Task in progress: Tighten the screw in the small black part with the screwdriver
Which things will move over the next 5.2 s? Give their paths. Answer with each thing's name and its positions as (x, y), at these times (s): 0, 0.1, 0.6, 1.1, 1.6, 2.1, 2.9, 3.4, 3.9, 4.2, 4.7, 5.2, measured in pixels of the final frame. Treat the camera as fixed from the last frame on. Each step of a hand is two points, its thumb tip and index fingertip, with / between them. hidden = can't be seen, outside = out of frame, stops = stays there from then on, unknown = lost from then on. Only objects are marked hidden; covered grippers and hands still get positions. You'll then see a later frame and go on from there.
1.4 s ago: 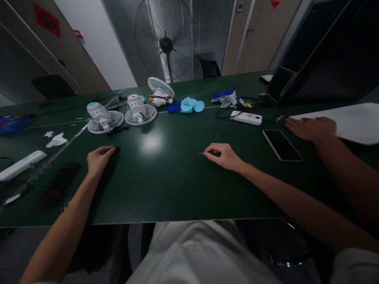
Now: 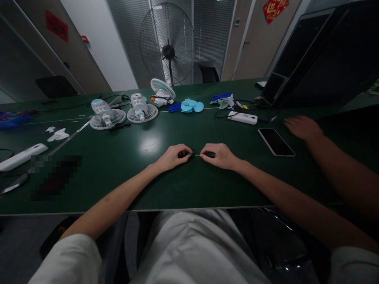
small black part: (185, 155) (185, 155) (185, 155) (186, 154) (186, 155) (186, 154) (138, 139) stops
left hand: (190, 157)/(193, 154) (190, 157)/(193, 154) (191, 158)/(192, 154) (191, 158)/(191, 155) (192, 158)/(192, 155) (192, 158)/(193, 155) (140, 142)/(140, 138) (128, 144)/(127, 146) (128, 144)/(127, 143) (129, 143)/(130, 144) (128, 141)/(127, 140) (134, 139)/(136, 136)

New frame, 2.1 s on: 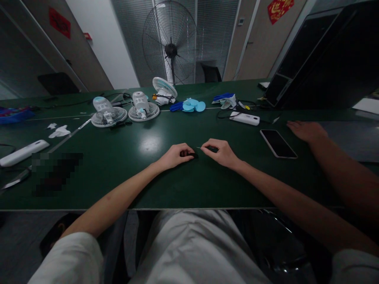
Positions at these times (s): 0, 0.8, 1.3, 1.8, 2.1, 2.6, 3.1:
small black part: (188, 154) (139, 138) stops
left hand: (193, 158)/(195, 155) (141, 141)/(141, 137) (129, 142)/(127, 144) (129, 142)/(128, 142) (130, 141)/(131, 142) (130, 139)/(128, 138) (136, 137)/(137, 134)

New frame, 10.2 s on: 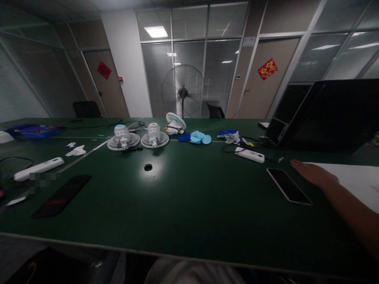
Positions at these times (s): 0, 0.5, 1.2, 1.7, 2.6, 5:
small black-handled screwdriver: hidden (247, 152) (215, 178) (217, 189) (211, 189) hidden
small black part: (148, 167) (148, 167) (197, 188) (192, 186) (191, 186) (142, 168)
right hand: (299, 175)/(304, 171) (237, 169)/(230, 164) (211, 179)/(209, 178) (213, 191)/(211, 190) (207, 191)/(204, 188) (292, 156)/(301, 175)

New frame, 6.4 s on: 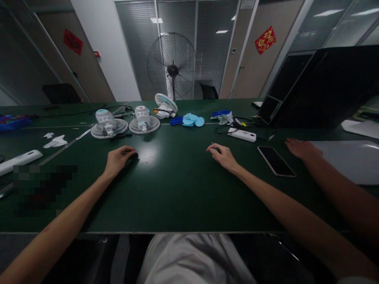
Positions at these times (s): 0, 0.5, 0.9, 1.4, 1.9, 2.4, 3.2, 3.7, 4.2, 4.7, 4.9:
small black-handled screwdriver: (217, 150) (216, 150) (215, 151) (215, 150) (214, 153) (204, 167) (206, 158) (211, 156) stops
small black part: (134, 155) (134, 156) (134, 155) (134, 155) (137, 156) (185, 166) (185, 166) (179, 169) (134, 155) stops
left hand: (136, 152)/(134, 151) (136, 154)/(135, 152) (137, 154)/(135, 152) (137, 154)/(135, 152) (142, 157)/(139, 155) (192, 171)/(191, 168) (191, 172)/(190, 168) (186, 175)/(186, 172) (140, 157)/(138, 154) (131, 161)/(133, 155) (131, 160)/(130, 158)
right hand: (211, 149)/(208, 151) (210, 150)/(207, 152) (209, 151)/(207, 153) (209, 151)/(207, 153) (207, 154)/(205, 154) (200, 169)/(195, 166) (198, 158)/(192, 155) (206, 155)/(204, 155) stops

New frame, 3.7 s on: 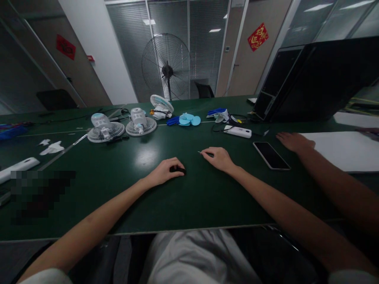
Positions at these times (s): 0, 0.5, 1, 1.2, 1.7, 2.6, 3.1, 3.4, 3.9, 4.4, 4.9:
small black part: (177, 168) (132, 157) (133, 158) (134, 155) (134, 155) (137, 155) stops
left hand: (184, 174)/(184, 171) (138, 159)/(137, 156) (130, 163)/(131, 157) (129, 162)/(129, 160) (128, 154)/(127, 152) (135, 150)/(134, 150) (137, 152)/(138, 149) stops

